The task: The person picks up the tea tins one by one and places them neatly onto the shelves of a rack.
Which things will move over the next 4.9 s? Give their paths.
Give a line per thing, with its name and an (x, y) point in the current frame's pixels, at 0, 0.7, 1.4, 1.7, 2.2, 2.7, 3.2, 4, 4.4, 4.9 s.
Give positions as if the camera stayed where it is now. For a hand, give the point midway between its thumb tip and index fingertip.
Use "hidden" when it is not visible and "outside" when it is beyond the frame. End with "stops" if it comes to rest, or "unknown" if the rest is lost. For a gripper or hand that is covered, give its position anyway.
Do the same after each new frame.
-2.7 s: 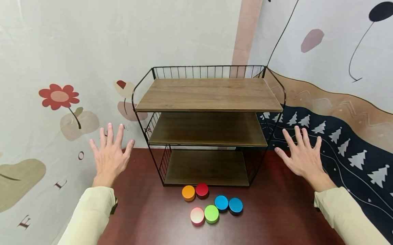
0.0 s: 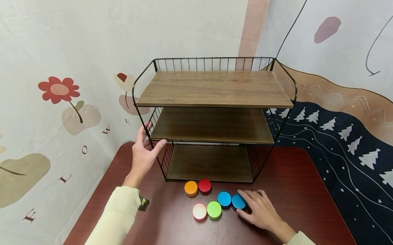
blue round tea tin: (239, 202) (238, 203) (240, 199) (241, 196) (241, 189) (242, 181) (245, 174) (253, 156) (262, 139) (274, 113)
right hand: (232, 201) (231, 203) (233, 200) (234, 197) (233, 189) (234, 182) (236, 175) (246, 156) (255, 139) (268, 112)

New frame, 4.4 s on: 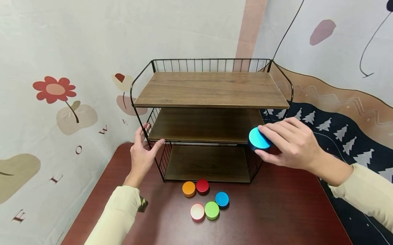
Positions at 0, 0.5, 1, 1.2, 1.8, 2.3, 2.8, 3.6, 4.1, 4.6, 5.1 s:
blue round tea tin: (260, 140) (272, 114) (281, 95) (282, 92) (277, 93) stops
right hand: (253, 139) (266, 112) (276, 92) (278, 89) (272, 88) (272, 87) (280, 92) (263, 139) (247, 156) (234, 171) (224, 183)

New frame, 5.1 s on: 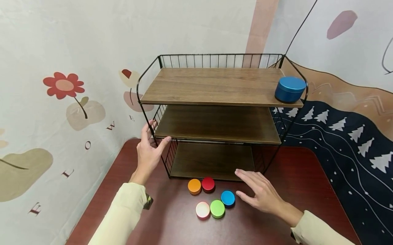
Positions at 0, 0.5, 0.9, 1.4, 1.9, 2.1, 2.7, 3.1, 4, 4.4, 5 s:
blue round tea tin: (228, 199) (228, 199) (228, 199) (227, 198) (228, 198) (228, 199) (229, 200) (234, 200) (241, 189) (244, 181) (246, 160)
right hand: (231, 183) (225, 191) (222, 197) (221, 200) (222, 201) (222, 201) (223, 202) (228, 202) (235, 191) (237, 183) (240, 161)

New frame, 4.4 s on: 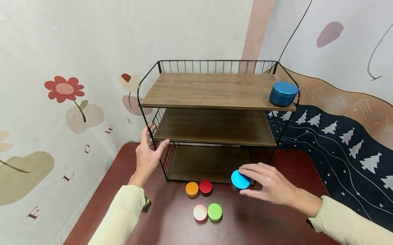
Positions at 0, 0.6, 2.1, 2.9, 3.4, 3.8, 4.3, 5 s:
blue round tea tin: (241, 180) (243, 159) (256, 96) (254, 93) stops
right hand: (234, 183) (237, 162) (251, 96) (249, 90) (249, 90) (249, 87) (249, 102) (239, 134)

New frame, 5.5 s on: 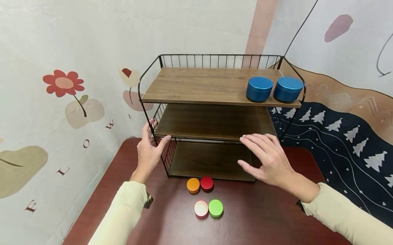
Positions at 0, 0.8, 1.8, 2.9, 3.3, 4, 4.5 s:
green round tea tin: (216, 208) (216, 208) (216, 208) (215, 207) (215, 208) (216, 205) (221, 196)
right hand: (234, 151) (223, 171) (211, 199) (207, 210) (207, 210) (208, 208) (212, 199)

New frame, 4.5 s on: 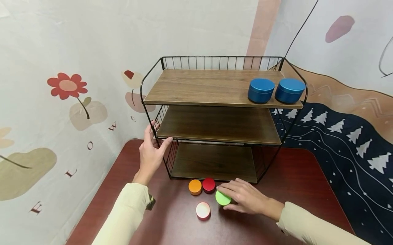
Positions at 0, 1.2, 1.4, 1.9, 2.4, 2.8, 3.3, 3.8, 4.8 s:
green round tea tin: (223, 197) (221, 174) (220, 172) (222, 158) (225, 141) (227, 123) (233, 100) (234, 92) (233, 91)
right hand: (214, 200) (211, 179) (211, 175) (212, 162) (215, 143) (217, 125) (223, 101) (225, 94) (225, 89)

